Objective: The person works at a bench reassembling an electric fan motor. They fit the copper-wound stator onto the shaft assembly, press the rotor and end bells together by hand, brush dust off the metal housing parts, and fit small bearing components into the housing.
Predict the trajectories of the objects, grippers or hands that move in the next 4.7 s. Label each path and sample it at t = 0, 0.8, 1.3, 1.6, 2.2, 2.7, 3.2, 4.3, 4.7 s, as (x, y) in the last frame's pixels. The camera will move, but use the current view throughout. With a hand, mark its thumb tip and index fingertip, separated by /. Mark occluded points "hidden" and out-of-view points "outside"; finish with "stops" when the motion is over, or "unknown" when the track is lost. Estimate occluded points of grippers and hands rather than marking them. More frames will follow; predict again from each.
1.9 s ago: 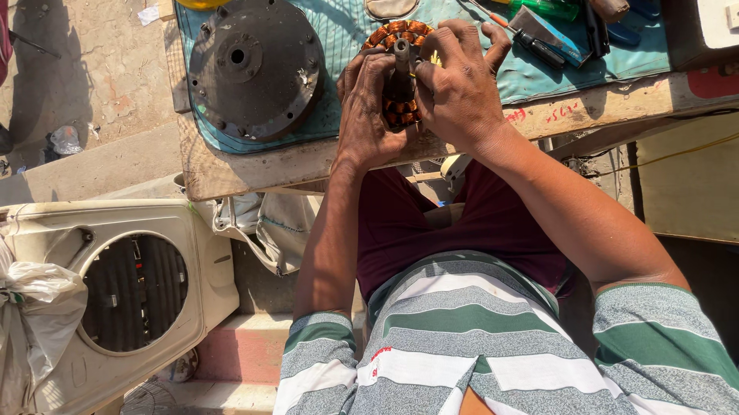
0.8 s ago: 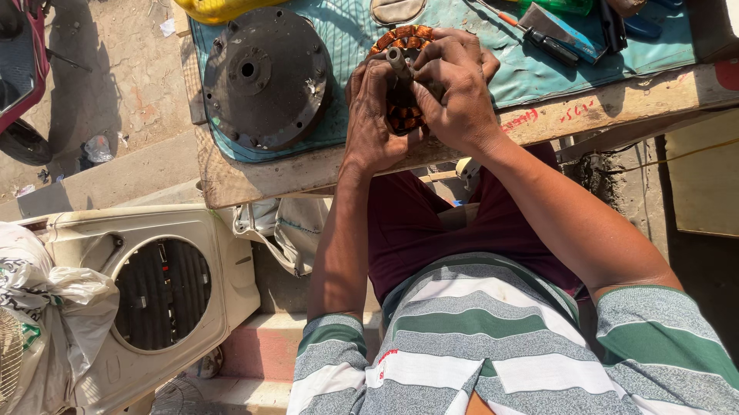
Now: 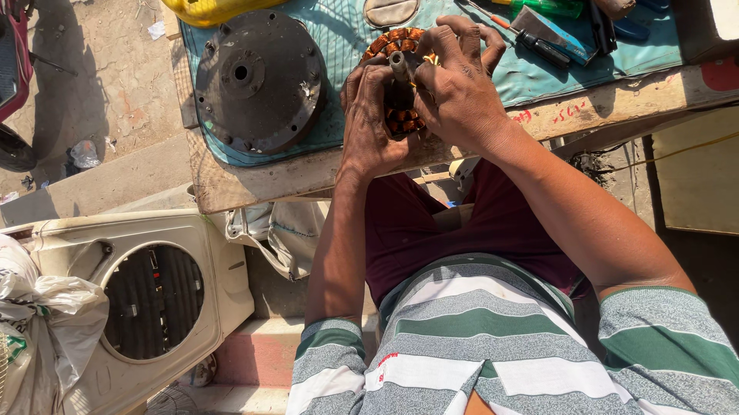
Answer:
left hand: (417, 132)/(397, 73) (415, 133)/(400, 73) (411, 136)/(398, 74) (415, 135)/(400, 73) (413, 138)/(400, 72) (406, 121)/(398, 58) (413, 55)/(406, 54) (383, 34)/(373, 37) (368, 31)/(362, 35)
right hand: (420, 93)/(425, 85) (417, 90)/(419, 79) (422, 98)/(423, 90) (416, 100)/(417, 91) (415, 101)/(421, 86) (412, 95)/(413, 80) (415, 97)/(419, 87) (415, 93)/(413, 84) (418, 97)/(410, 83)

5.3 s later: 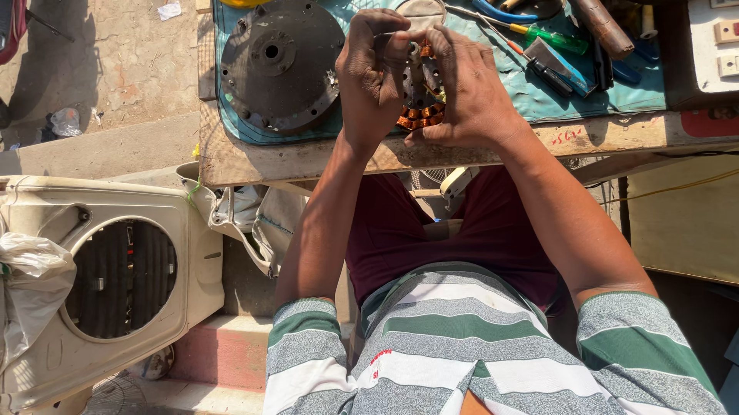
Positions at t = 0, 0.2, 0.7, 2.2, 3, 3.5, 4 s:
copper-wound stator with shaft: (421, 83) (417, 83) (416, 81) outside stops
round metal motor cover plate: (283, 66) (283, 66) (283, 66) (283, 66) (290, 60) (332, 70) (435, 72)
left hand: (399, 37)/(398, 29) (379, 74)/(372, 52) (394, 115)/(379, 97) (349, 107)/(290, 80) (331, 116)/(275, 50) (368, 131)/(322, 50) (447, 149)/(423, 59)
right hand: (408, 141)/(431, 34) (418, 141)/(419, 39) (414, 133)/(416, 43) outside (607, 109)/(619, 102) (576, 130)/(584, 124) (565, 136)/(574, 125)

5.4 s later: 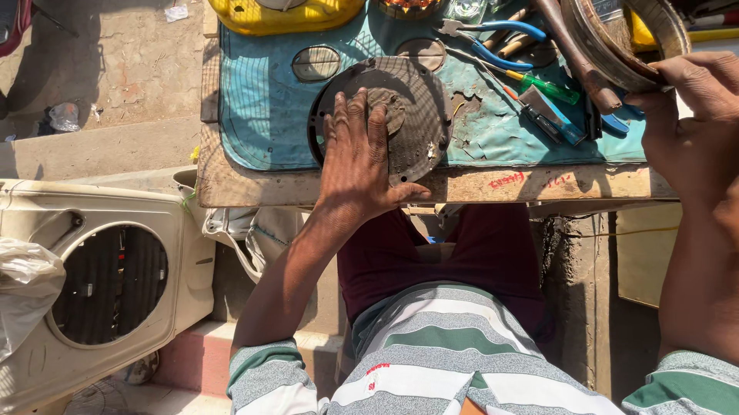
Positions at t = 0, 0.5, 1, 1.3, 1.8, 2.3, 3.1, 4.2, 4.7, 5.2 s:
dark metal rotor ring: (626, 32) (285, 72) (253, 84) stops
small brown sandpaper scrap: hidden hidden hidden hidden hidden (651, 40) (618, 99) stops
left hand: (426, 196)/(377, 103) (385, 216)/(350, 171) (328, 239)/(317, 189) (361, 215)/(413, 152) (359, 193)/(327, 178) (366, 182)/(325, 150) (362, 186)/(328, 150) unknown
right hand: (644, 104)/(646, 86) (316, 103)/(304, 87) (286, 117)/(273, 85) (438, 207)/(429, 167) outside (689, 27)/(701, 9) (652, 96)/(643, 74) outside unknown

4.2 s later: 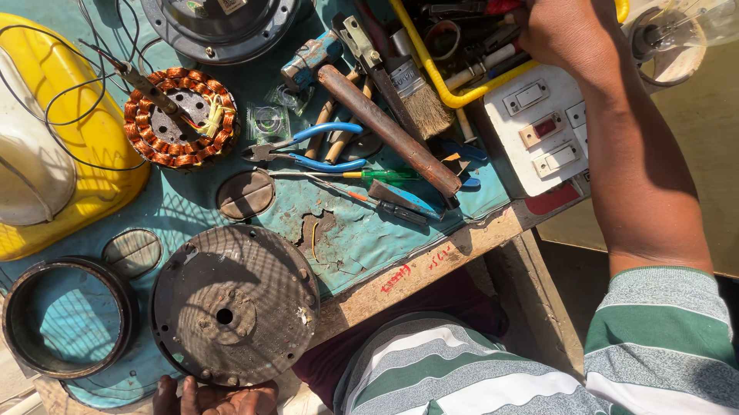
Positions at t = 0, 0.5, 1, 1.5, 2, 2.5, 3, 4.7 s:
round metal motor cover plate: (234, 304) (234, 304) (234, 304) (241, 296) (247, 294) (245, 294) stops
flat metal scraper blade: hidden hidden hidden (317, 185) (197, 288) (217, 264) hidden (351, 239)

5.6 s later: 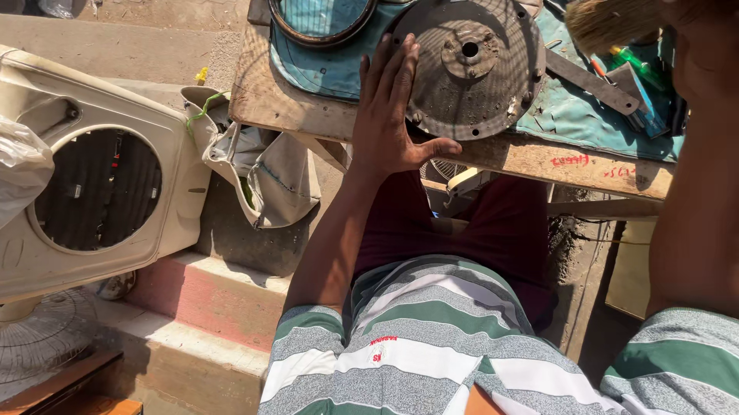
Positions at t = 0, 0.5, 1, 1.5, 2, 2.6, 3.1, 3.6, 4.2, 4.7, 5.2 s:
round metal motor cover plate: (468, 66) (465, 69) (465, 59) (466, 61) (460, 59) (459, 61) (454, 59) (451, 56) (463, 58) (463, 61) (468, 64)
paintbrush: (629, 16) (481, 31) (511, 71) (543, 114) (450, 77) (498, 32) (478, 45) outside outside outside (737, 136)
left hand: (462, 154)/(412, 50) (461, 141)/(416, 48) (461, 138)/(419, 51) (461, 139)/(418, 49) (461, 141)/(404, 48) (458, 144)/(400, 45) (457, 141)/(395, 40) (448, 123)/(356, 38) (452, 122)/(405, 53) (457, 129)/(408, 57) (457, 132)/(471, 50)
right hand: (626, 32)/(664, 12) (494, 4)/outside unknown

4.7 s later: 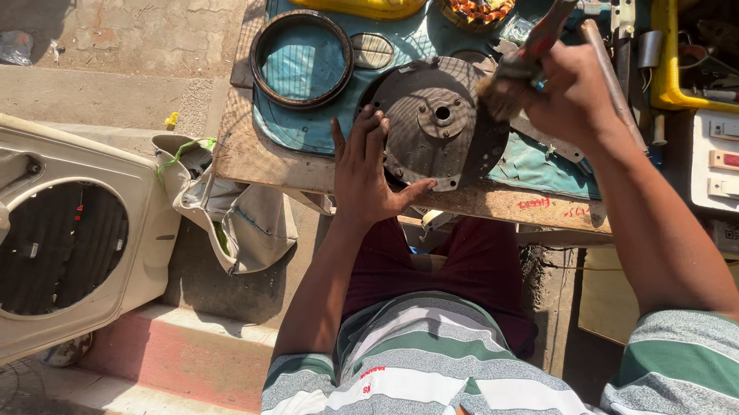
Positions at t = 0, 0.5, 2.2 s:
paintbrush: (522, 67) (673, 183) (719, 329)
left hand: (435, 183)/(386, 122) (435, 185)/(442, 116) unknown
right hand: (507, 85)/(520, 64) (664, 177)/(683, 177) (711, 323)/(722, 317)

